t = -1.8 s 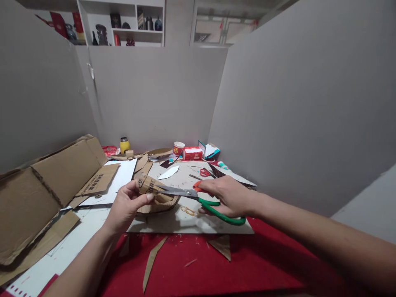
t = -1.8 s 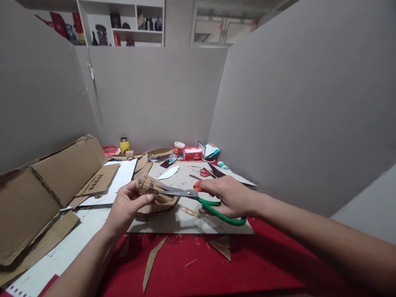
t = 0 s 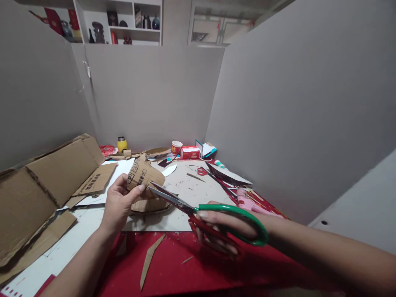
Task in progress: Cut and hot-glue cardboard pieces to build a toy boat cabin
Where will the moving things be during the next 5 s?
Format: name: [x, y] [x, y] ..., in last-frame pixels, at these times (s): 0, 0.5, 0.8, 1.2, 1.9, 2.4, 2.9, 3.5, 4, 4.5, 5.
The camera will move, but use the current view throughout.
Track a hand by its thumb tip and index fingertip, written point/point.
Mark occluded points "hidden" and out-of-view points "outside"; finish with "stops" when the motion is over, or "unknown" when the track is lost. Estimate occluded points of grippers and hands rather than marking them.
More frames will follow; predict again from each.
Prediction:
large scissors with green and orange handles: [194, 213] [185, 211] [179, 209] [178, 214] [173, 219] [176, 221] [181, 220] [180, 223] [182, 219] [187, 224] [186, 228]
curved printed cardboard cabin piece: [146, 177] [143, 175] [144, 170] [151, 169] [149, 169] [150, 171] [150, 173] [153, 175] [152, 177] [157, 178] [155, 181]
left hand: [144, 185]/[138, 181] [144, 184]/[139, 176] [145, 184]/[141, 176] [141, 180]/[136, 174] [138, 181]/[136, 171] [140, 183]/[140, 173] [143, 185]/[139, 174] [144, 191]/[145, 175] [142, 188]/[146, 182] [146, 192]/[152, 183] [145, 192]/[151, 185]
right hand: [196, 211]/[204, 247] [189, 209]/[190, 247] [184, 211]/[183, 243] [183, 222]/[182, 245] [175, 226]/[191, 257] [181, 225]/[196, 265] [184, 221]/[194, 262] [183, 233]/[200, 248] [184, 224]/[206, 258] [190, 232]/[203, 256] [189, 238]/[207, 252]

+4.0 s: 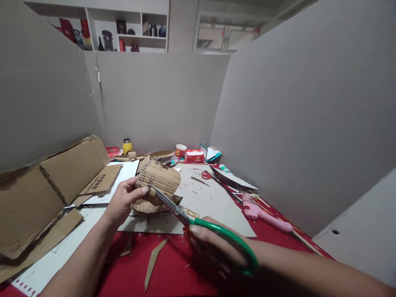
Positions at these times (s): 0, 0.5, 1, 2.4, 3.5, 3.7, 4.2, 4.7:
large scissors with green and orange handles: [188, 220] [193, 225] [193, 229] [194, 207] [194, 194] [194, 192] [189, 190] [185, 191]
curved printed cardboard cabin piece: [159, 178] [163, 179] [162, 182] [152, 177] [147, 177] stops
left hand: [149, 188]/[153, 183] [153, 192]/[159, 184] [152, 193]/[157, 185] [145, 181]/[146, 175] [149, 192]/[148, 176] [149, 193]/[147, 177] [149, 191]/[145, 175] [147, 190]/[143, 175]
right hand: [191, 225]/[212, 260] [196, 232]/[209, 258] [196, 239]/[213, 254] [195, 221]/[206, 216] [197, 204]/[204, 197] [200, 201]/[203, 195] [195, 199]/[199, 192] [188, 201]/[193, 193]

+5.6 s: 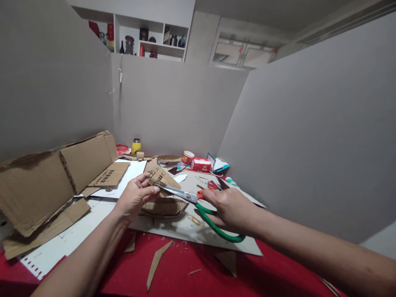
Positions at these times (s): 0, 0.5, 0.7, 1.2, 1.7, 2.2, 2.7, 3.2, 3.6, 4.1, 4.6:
large scissors with green and orange handles: [196, 200] [205, 206] [194, 227] stops
curved printed cardboard cabin piece: [161, 177] [155, 171] [156, 171] [167, 180] [162, 182] [154, 166] [172, 182] [167, 193] [164, 195] [168, 199] [167, 195]
left hand: [162, 189]/[157, 176] [153, 180]/[148, 166] [153, 180]/[149, 166] [163, 186]/[157, 172] [167, 187]/[159, 172] [145, 171]/[135, 162] [167, 192]/[166, 176] [161, 197]/[157, 194] [160, 204]/[161, 187] [162, 199]/[164, 189] [158, 197]/[159, 189]
right hand: [202, 208]/[208, 206] [211, 217]/[212, 211] [209, 236]/[206, 228] [173, 191]/[173, 188] [163, 189]/[169, 194] [176, 282]/[189, 292] [188, 193]/[184, 170] [174, 193]/[167, 188] [170, 192]/[162, 188] stops

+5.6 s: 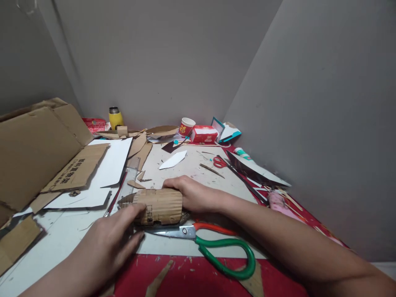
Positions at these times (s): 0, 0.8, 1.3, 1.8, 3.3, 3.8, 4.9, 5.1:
curved printed cardboard cabin piece: [158, 206] [162, 226] [155, 201] [154, 203] [154, 199] [147, 196] [168, 179] [176, 193]
cardboard boat hull: [155, 211] [138, 202] [157, 209] [159, 214] [160, 210] [156, 209] [151, 206] [151, 206]
right hand: [176, 199]/[168, 201] [183, 207]/[166, 204] [170, 196]/[161, 191] [171, 199]/[163, 195] [170, 198]/[163, 198] [173, 186]/[161, 187] [177, 199]/[184, 202] [186, 213]/[194, 216]

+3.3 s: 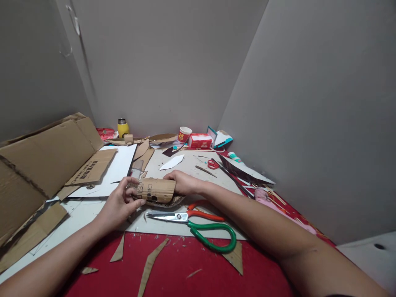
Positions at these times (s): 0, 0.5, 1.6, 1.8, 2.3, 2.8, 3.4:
curved printed cardboard cabin piece: [156, 191] [150, 186] [165, 168] [170, 178] [192, 167] [195, 161] [155, 173]
cardboard boat hull: [161, 201] [157, 198] [153, 195] stops
left hand: [145, 199]/[138, 187] [140, 189]/[132, 173] [124, 179]/[118, 189] [124, 177]/[114, 196] [144, 183]/[135, 187] [126, 168]/[116, 187] [144, 158]/[136, 155]
right hand: [169, 191]/[163, 192] [171, 180]/[161, 181] [170, 181]/[177, 186] [177, 191]/[184, 195] [196, 189]/[204, 201] [201, 179]/[208, 190] [162, 180]/[169, 188]

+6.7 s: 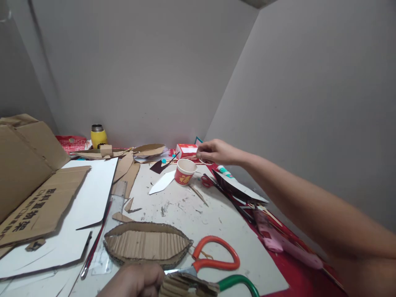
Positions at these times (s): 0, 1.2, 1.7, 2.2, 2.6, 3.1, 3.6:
curved printed cardboard cabin piece: hidden hidden hidden [183, 281] [140, 208] [139, 198] [182, 253]
red and white paper cup: [185, 172] [175, 147] stops
right hand: [196, 156]/[202, 160] [173, 144]/[173, 140] unknown

